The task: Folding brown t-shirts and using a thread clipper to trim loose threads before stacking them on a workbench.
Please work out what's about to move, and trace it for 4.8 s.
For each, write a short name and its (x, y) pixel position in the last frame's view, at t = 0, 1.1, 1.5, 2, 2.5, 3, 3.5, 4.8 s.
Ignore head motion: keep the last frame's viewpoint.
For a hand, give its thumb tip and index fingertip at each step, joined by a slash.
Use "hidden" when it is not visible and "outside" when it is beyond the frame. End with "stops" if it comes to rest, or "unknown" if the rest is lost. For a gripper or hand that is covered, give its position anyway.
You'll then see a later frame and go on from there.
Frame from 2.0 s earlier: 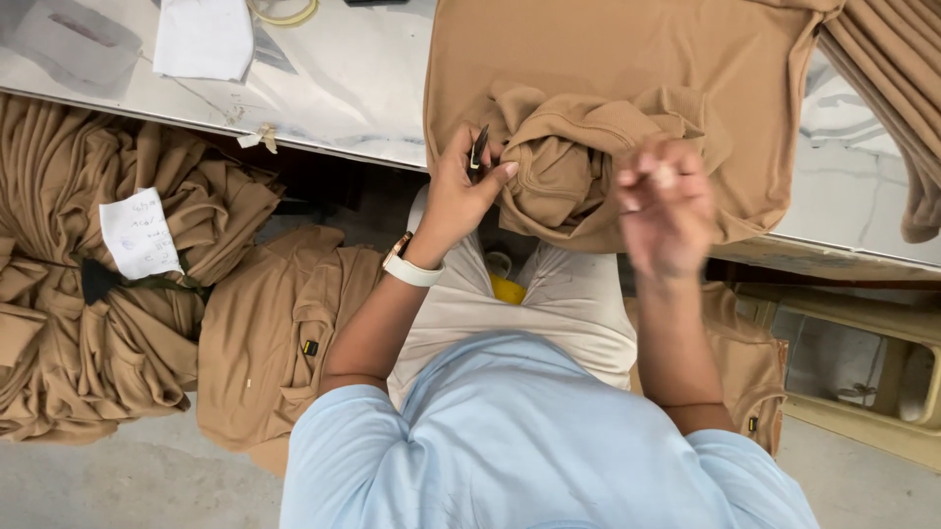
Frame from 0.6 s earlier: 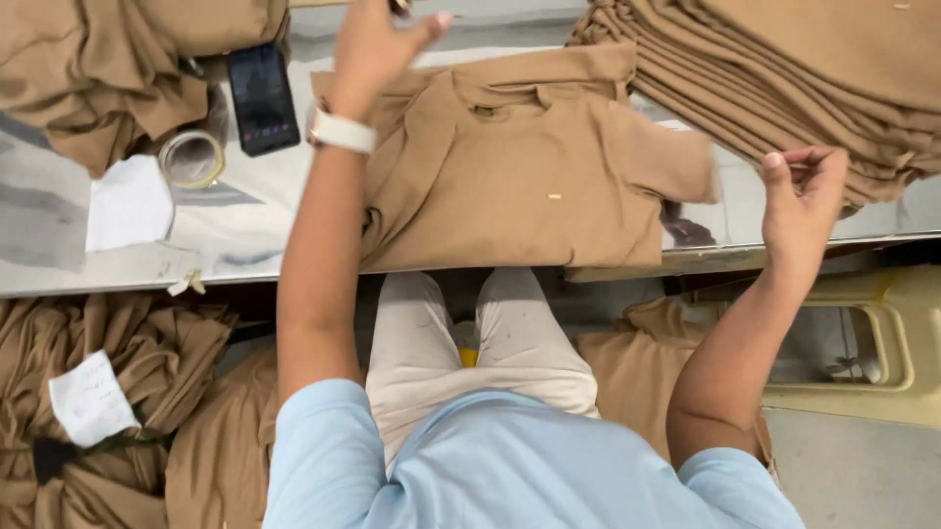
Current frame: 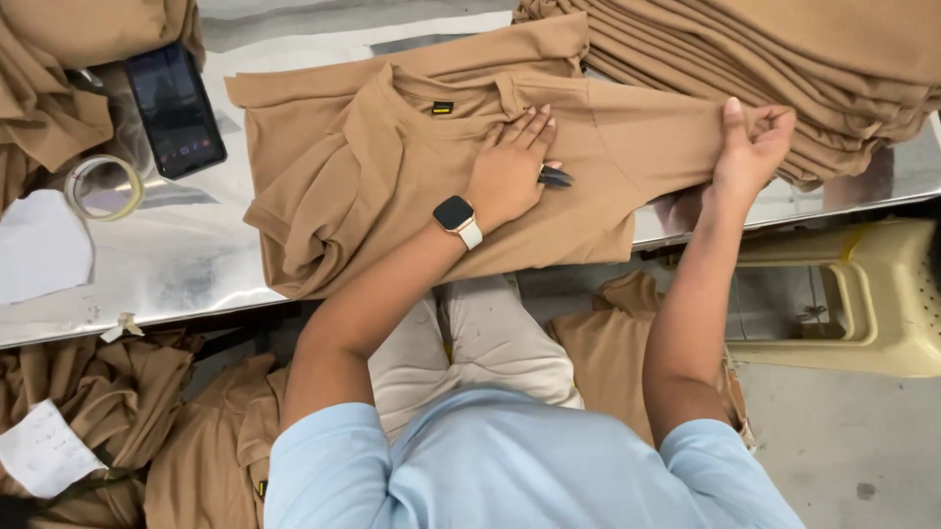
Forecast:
brown t-shirt: (448, 176) (426, 187) (436, 173) (432, 184) (433, 186) (436, 184) (425, 193) (422, 181)
black thread clipper: (553, 176) (131, 267) (131, 267) (131, 267) (131, 267) (131, 267) (131, 267) (405, 213)
left hand: (555, 161)/(554, 120) (329, 215)/(334, 183) (403, 201)/(419, 203) (455, 257)/(448, 239) (480, 251)/(462, 233) (464, 233)/(464, 234) (226, 228)/(191, 223) (447, 202)/(431, 198)
right hand: (739, 99)/(756, 120) (588, 161)/(567, 146) (539, 187)/(521, 143) (465, 224)/(465, 212) (473, 223)/(476, 213) (553, 176)/(551, 192) (503, 206)/(501, 202) (489, 195)/(494, 200)

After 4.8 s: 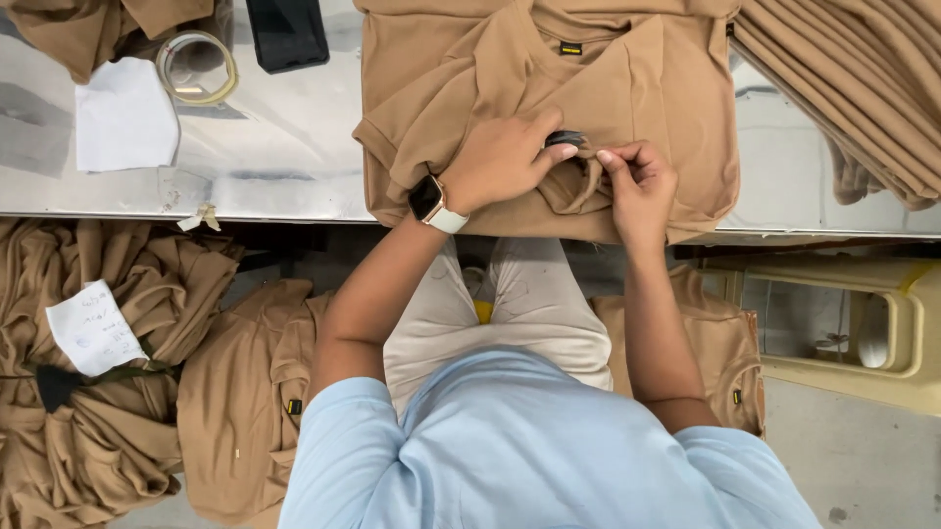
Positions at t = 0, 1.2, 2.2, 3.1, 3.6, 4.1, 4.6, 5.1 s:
black thread clipper: (563, 140) (568, 168) (571, 175) (564, 170) (551, 161) (504, 138) (523, 134) (522, 136)
left hand: (574, 145)/(551, 138) (576, 177)/(568, 157) (571, 187)/(560, 174) (563, 180)/(558, 171) (559, 169)/(554, 155) (524, 151)/(512, 136) (535, 138)/(518, 128) (539, 140)/(522, 125)
right hand: (601, 149)/(605, 155) (605, 187)/(598, 190) (582, 203)/(594, 185) (584, 179)/(582, 183) (656, 173)/(626, 191) (606, 221)/(605, 228) (605, 173)/(597, 156) (552, 150)/(558, 143)

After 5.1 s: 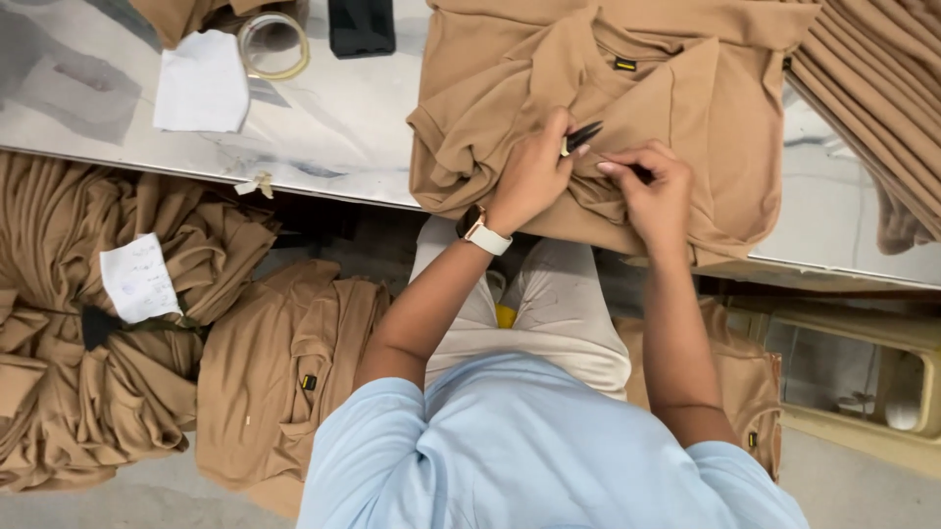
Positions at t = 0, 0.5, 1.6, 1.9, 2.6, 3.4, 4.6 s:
black thread clipper: (578, 140) (578, 131) (615, 173) (593, 223) (590, 219) (360, 63) hidden
left hand: (588, 150)/(573, 134) (577, 144)/(577, 120) (598, 176)/(619, 150) (601, 244)/(604, 209) (596, 232)/(580, 215) (374, 65)/(351, 55) (358, 34)/(349, 45)
right hand: (599, 161)/(606, 155) (679, 159)/(673, 162) (655, 224)/(654, 225) (658, 245)/(653, 243) (647, 242)/(646, 244) (666, 238)/(656, 239) (659, 243)/(650, 246)

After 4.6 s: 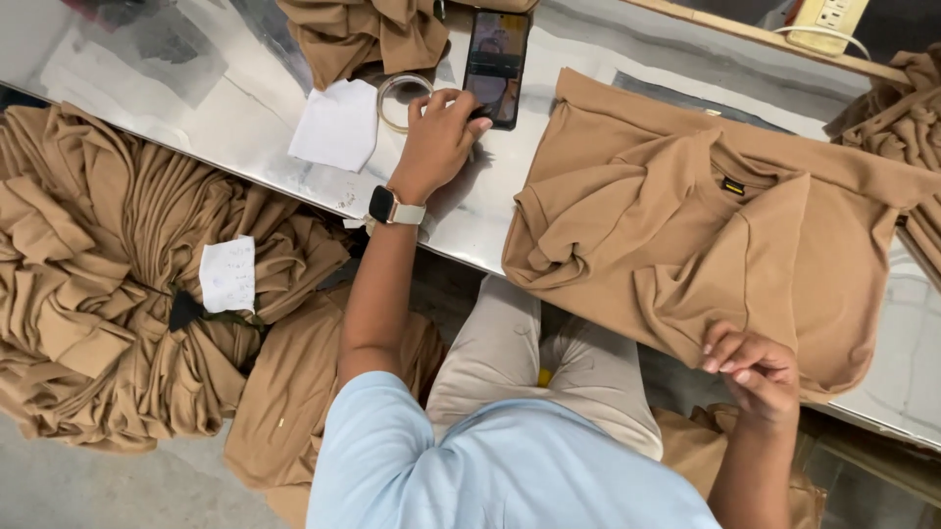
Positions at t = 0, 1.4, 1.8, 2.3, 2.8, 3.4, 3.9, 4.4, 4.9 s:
brown t-shirt: (706, 232) (702, 230) (703, 228) (705, 226) (703, 226) (691, 269) (705, 265) (705, 239) (692, 230)
black thread clipper: hidden hidden hidden (636, 252) (678, 331) (670, 353) (667, 337) (459, 193) (442, 198)
left hand: (486, 115)/(472, 119) (502, 116)/(494, 111) (502, 121)/(495, 115) (643, 277)/(635, 259) (684, 366)/(670, 325) (673, 368)/(660, 342) (670, 355)/(651, 322) (471, 200)/(456, 172) (673, 334)/(684, 327)
right hand: (737, 373)/(726, 372) (763, 388)/(754, 392) (763, 389)/(755, 393) (736, 383)/(727, 383) (718, 407)/(710, 410) (729, 418)/(727, 414) (690, 432)/(704, 404) (714, 371)/(701, 339) (724, 364)/(710, 351)

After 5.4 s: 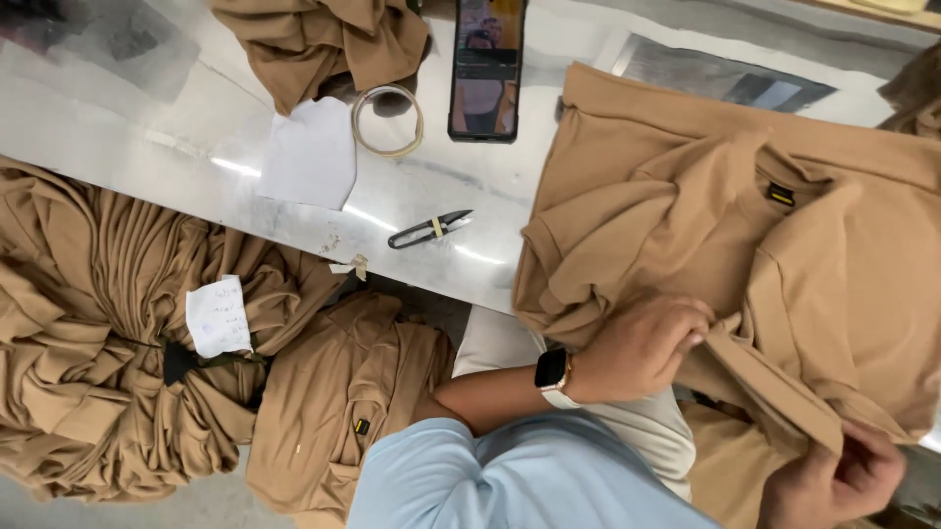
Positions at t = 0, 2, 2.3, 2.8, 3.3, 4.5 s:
brown t-shirt: (735, 257) (757, 277) (741, 265) (811, 351) (755, 286) (767, 310)
left hand: (696, 336)/(702, 336) (555, 212)/(540, 208) (522, 98)/(522, 74) (661, 310)/(672, 274) (585, 337)/(594, 325) (580, 334)/(589, 292)
right hand: (832, 417)/(839, 433) (785, 295)/(779, 276) (715, 164)/(761, 96) (853, 228)/(870, 206) (659, 356)/(679, 347) (725, 354)/(724, 328)

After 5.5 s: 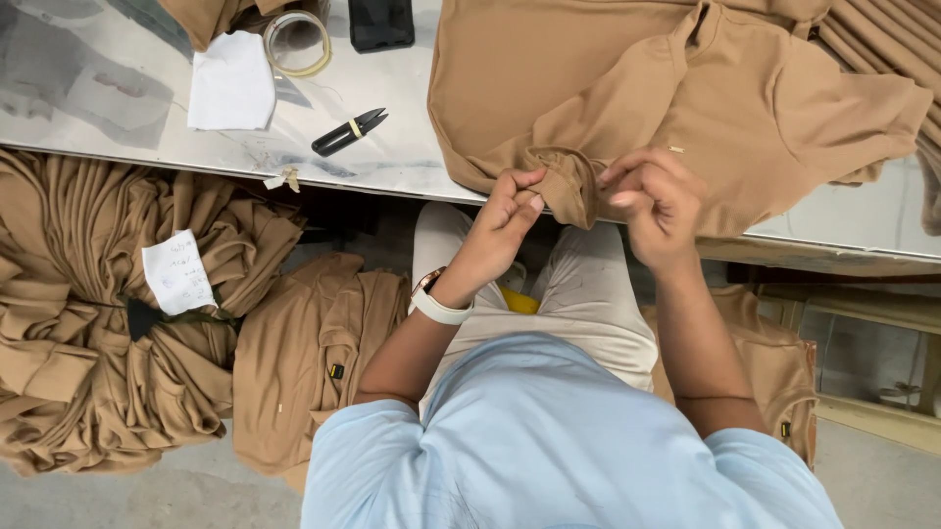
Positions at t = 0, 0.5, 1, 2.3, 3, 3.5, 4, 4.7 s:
brown t-shirt: (647, 118) (653, 117) (636, 115) (638, 107) (631, 116) (648, 90) (640, 39) hidden
black thread clipper: (348, 132) (348, 132) (359, 106) (340, 131) stops
left hand: (529, 200)/(539, 174) (524, 206)/(535, 182) (375, 121)/(353, 113) (544, 233)/(548, 235) (424, 48)/(422, 58) outside outside unknown
right hand: (615, 189)/(607, 198) (593, 158)/(590, 163) (595, 145)/(593, 153) (866, 135)/(940, 111) (891, 120)/(896, 97) outside outside unknown

